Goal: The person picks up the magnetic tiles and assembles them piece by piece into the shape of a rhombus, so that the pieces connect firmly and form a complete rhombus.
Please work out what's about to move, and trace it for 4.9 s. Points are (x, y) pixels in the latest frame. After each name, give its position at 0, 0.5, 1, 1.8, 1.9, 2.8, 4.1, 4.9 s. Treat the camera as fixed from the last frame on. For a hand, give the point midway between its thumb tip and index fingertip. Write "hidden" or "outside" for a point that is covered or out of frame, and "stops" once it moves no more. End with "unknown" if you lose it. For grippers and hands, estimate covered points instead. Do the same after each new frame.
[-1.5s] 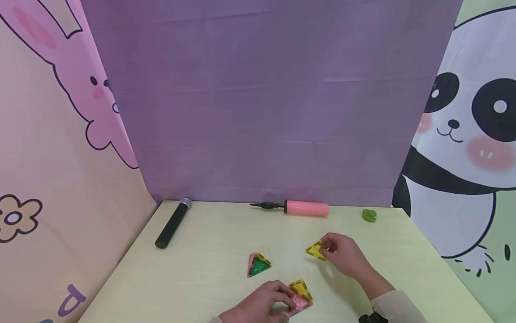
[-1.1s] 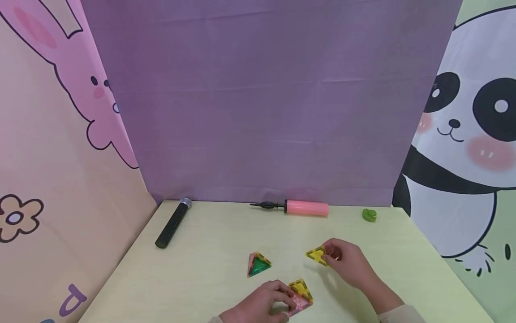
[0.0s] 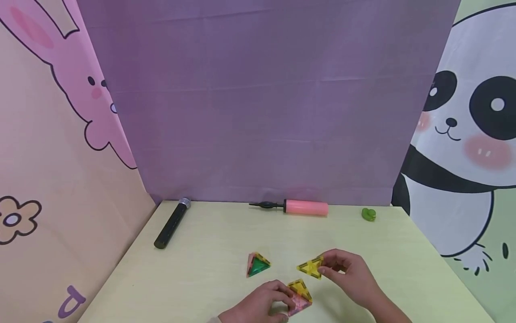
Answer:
yellow triangular magnetic tile: (311, 267) (306, 282) (303, 291) (302, 299) (302, 300) (300, 302) (302, 306) (307, 300)
left hand: (301, 306) (300, 306) (300, 306) (301, 306) (301, 306) (300, 306) (302, 306) (287, 274)
right hand: (326, 259) (320, 270) (317, 279) unknown

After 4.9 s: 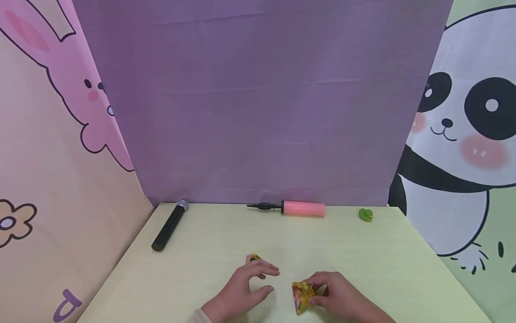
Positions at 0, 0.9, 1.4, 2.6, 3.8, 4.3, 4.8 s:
green, pink and yellow magnetic tile pyramid: (255, 261) (255, 261) (257, 269) (264, 282) (276, 296) (279, 299) (280, 299)
left hand: (285, 275) (266, 257) (265, 260) (271, 274) (283, 286) stops

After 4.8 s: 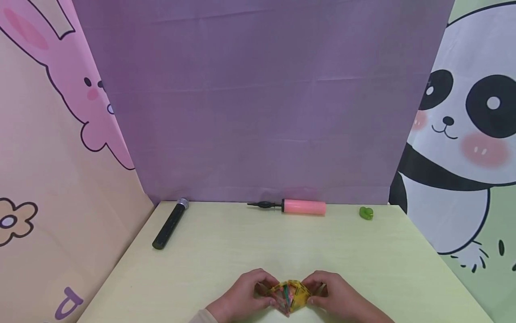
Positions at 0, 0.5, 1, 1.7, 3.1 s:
yellow triangular magnetic tile: (299, 300) (299, 299) (297, 298) (296, 292) (296, 287)
joined pink and yellow magnetic tiles: (293, 290) (293, 290) (293, 288) (294, 283) (294, 278)
green, pink and yellow magnetic tile pyramid: (281, 297) (280, 297) (279, 297) (279, 291) (279, 286)
right hand: (312, 287) (312, 287) (313, 286) (313, 278) (315, 272)

